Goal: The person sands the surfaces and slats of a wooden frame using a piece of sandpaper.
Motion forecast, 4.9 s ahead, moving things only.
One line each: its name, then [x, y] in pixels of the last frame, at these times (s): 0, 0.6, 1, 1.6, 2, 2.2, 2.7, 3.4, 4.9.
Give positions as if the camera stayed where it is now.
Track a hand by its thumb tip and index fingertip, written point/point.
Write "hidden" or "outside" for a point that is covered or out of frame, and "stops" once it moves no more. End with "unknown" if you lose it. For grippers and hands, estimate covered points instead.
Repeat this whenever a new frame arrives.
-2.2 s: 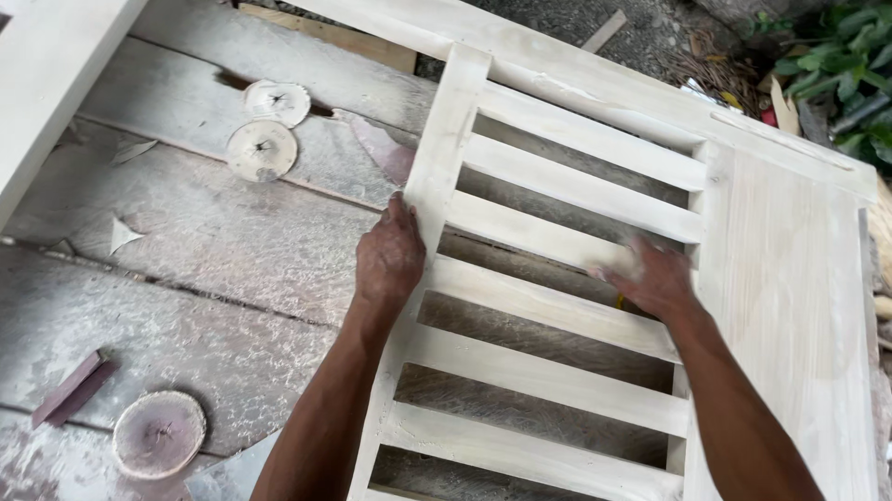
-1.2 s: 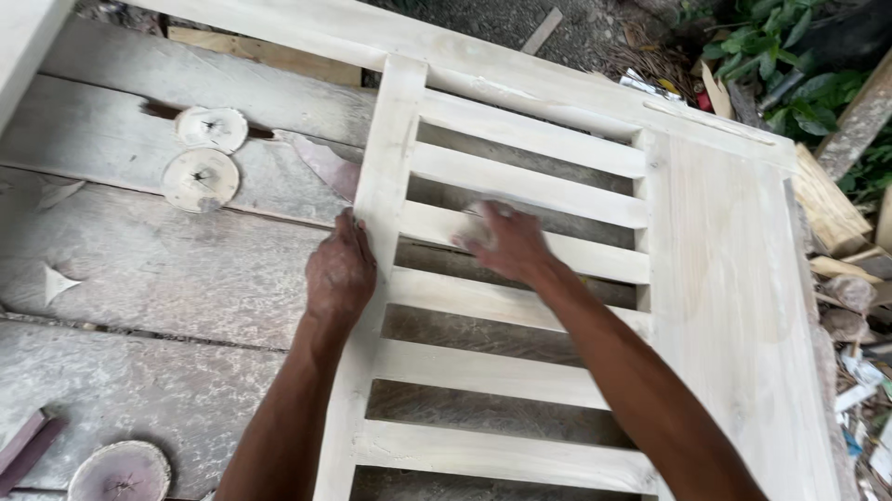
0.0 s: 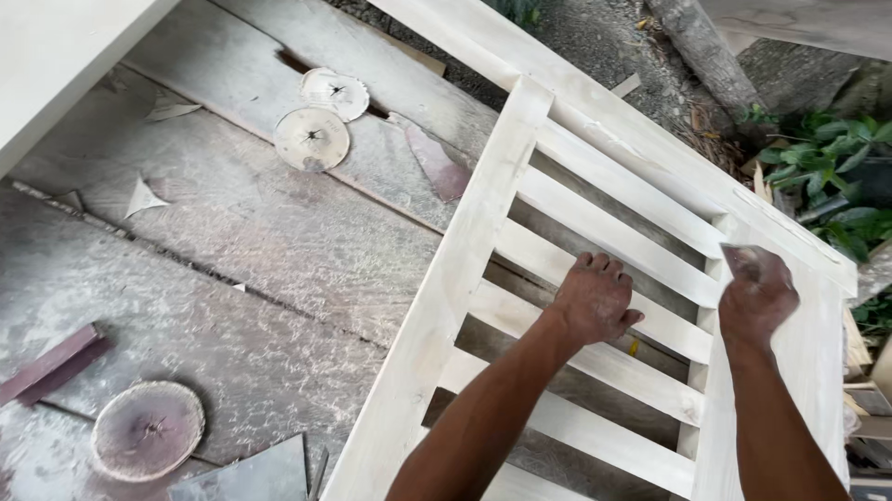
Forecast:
small folded piece of sandpaper: [739, 260] [658, 300] [528, 237] [534, 233] [598, 272] [512, 238] [529, 237] [590, 260] [628, 270]
left hand: [638, 319]/[613, 292] [605, 298]/[591, 275] [505, 234]/[508, 193] [504, 216]/[477, 175] [500, 221]/[466, 184] [503, 211]/[471, 177] [508, 208]/[468, 174] [519, 211]/[481, 181] [533, 218]/[481, 181]
right hand: [751, 265]/[741, 260] [657, 301]/[654, 293] [531, 238]/[537, 226] [531, 233]/[532, 227] [589, 263]/[597, 260] [516, 234]/[531, 229] [528, 238]/[537, 231] [577, 273]/[590, 266] [608, 271]/[615, 267]

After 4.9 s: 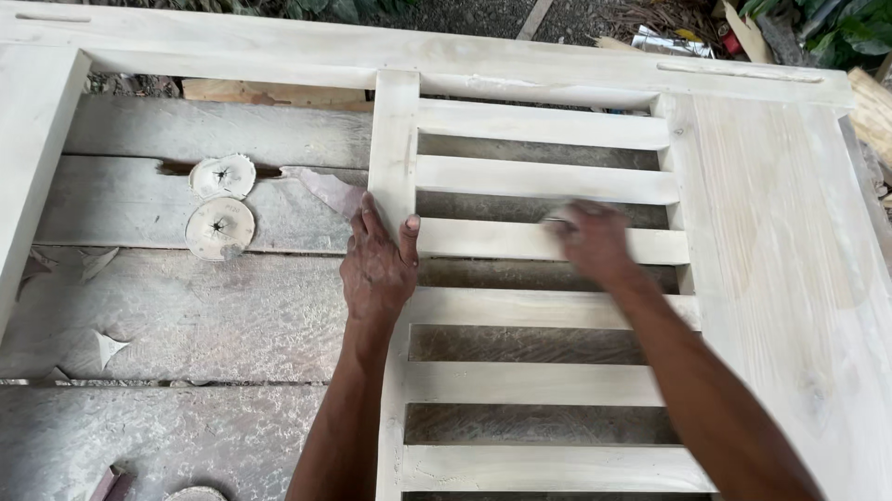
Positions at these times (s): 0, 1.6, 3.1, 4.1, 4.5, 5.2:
small folded piece of sandpaper: [559, 223] [568, 230] [505, 252] [628, 266] [560, 235] [469, 179]
right hand: [538, 232]/[548, 224] [550, 231]/[564, 231] [502, 262]/[522, 236] [592, 254]/[600, 248] [563, 244]/[556, 234] [472, 180]/[483, 160]

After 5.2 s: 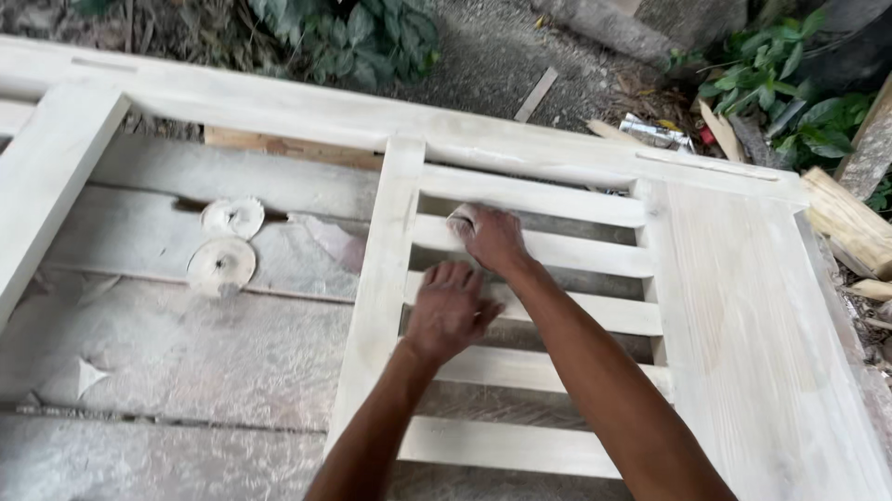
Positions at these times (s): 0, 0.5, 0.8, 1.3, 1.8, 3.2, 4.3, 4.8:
small folded piece of sandpaper: [461, 221] [435, 221] [544, 229] [506, 220] [438, 216] [441, 221] [464, 217] [499, 222]
left hand: [500, 303]/[479, 281] [383, 269]/[337, 244] [381, 264]/[335, 247] [382, 262]/[340, 248] [384, 264]/[339, 248] [383, 266]/[338, 251] stops
right hand: [464, 222]/[475, 205] [436, 218]/[449, 214] [517, 235]/[529, 228] [488, 230]/[503, 218] [437, 220]/[447, 212] [449, 226]/[455, 214] [460, 225]/[483, 216] [508, 222]/[526, 210]

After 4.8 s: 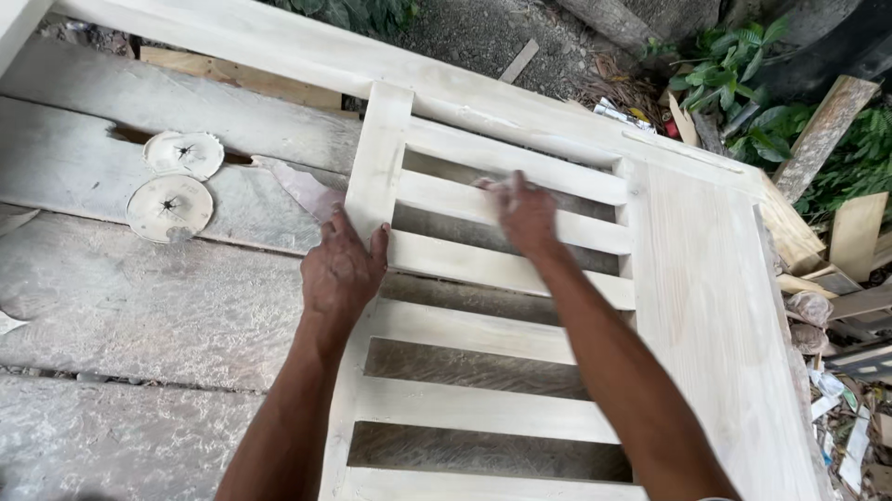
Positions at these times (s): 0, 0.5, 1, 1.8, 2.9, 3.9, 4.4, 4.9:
small folded piece of sandpaper: [498, 189] [485, 194] [559, 209] [431, 182] [423, 179] [594, 221] [463, 180] [454, 182]
left hand: [384, 227]/[331, 207] [385, 230]/[334, 215] [387, 226]/[335, 207] [390, 225]/[338, 205] [398, 234]/[337, 211] [392, 230]/[334, 209] [401, 219]/[341, 199] [394, 226]/[337, 198]
right hand: [507, 191]/[526, 180] [482, 197]/[500, 198] [535, 213]/[557, 205] [428, 183]/[449, 175] [420, 196]/[445, 183] [570, 214]/[586, 210] [461, 187]/[482, 173] [457, 189]/[475, 180]

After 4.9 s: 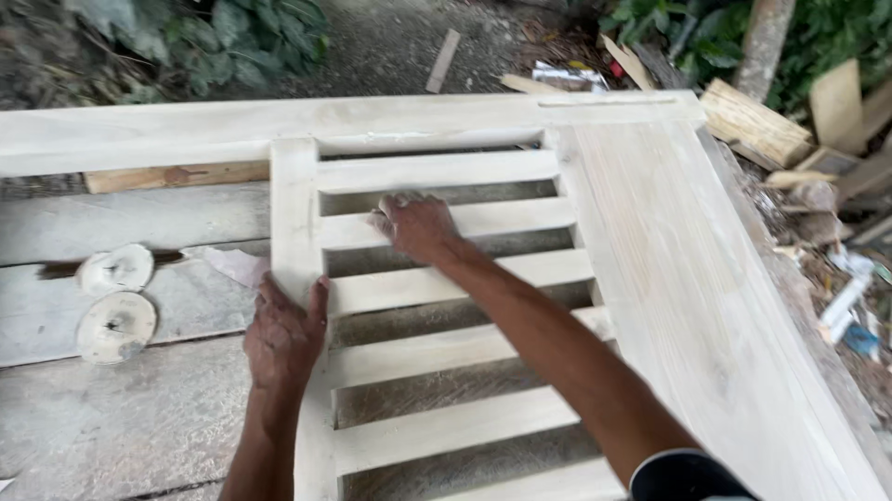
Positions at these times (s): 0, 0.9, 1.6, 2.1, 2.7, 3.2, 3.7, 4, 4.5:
small folded piece of sandpaper: [383, 212] [350, 209] [364, 206] [540, 148] [354, 156] [433, 149] [506, 149] [353, 166] [338, 142]
left hand: [323, 281]/[261, 272] [327, 278]/[271, 275] [358, 268]/[309, 233] [452, 240]/[425, 209] [445, 238]/[402, 203] [381, 243]/[328, 205] [383, 240]/[302, 208] [384, 240]/[301, 202] [381, 242]/[292, 196]
right hand: [387, 219]/[405, 202] [349, 217]/[377, 196] [366, 217]/[377, 206] [530, 153]/[527, 150] [359, 159]/[371, 154] [418, 155]/[422, 153] [471, 156]/[483, 144] [344, 168]/[359, 158] [340, 154]/[349, 150]

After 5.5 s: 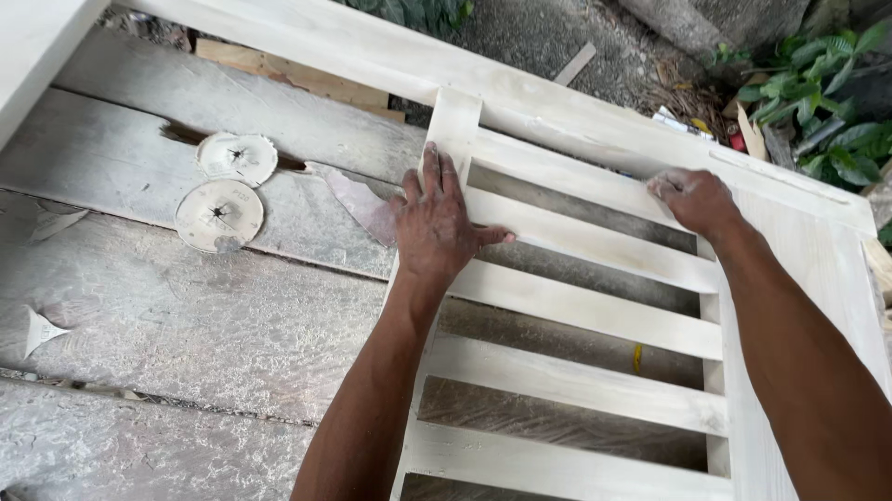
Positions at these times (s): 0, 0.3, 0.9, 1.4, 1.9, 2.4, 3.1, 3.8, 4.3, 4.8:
small folded piece of sandpaper: [663, 185] [496, 146] [480, 133] [551, 155] [656, 179] [659, 203] [573, 175] [509, 134] [531, 138] [538, 147]
left hand: [512, 247]/[437, 161] [509, 248]/[432, 158] [509, 250]/[438, 162] [509, 248]/[434, 156] [509, 244]/[437, 151] [514, 244]/[441, 149] [507, 243]/[434, 152] [520, 234]/[447, 141] [516, 240]/[441, 146] [516, 242]/[442, 152]
right hand: [627, 185]/[631, 181] [496, 151]/[506, 153] [490, 151]/[507, 141] [540, 163]/[564, 144] [618, 169]/[626, 160] [631, 180]/[640, 171] [566, 161]/[592, 147] [515, 140]/[518, 132] [535, 144]/[538, 135] [528, 149]/[541, 145]

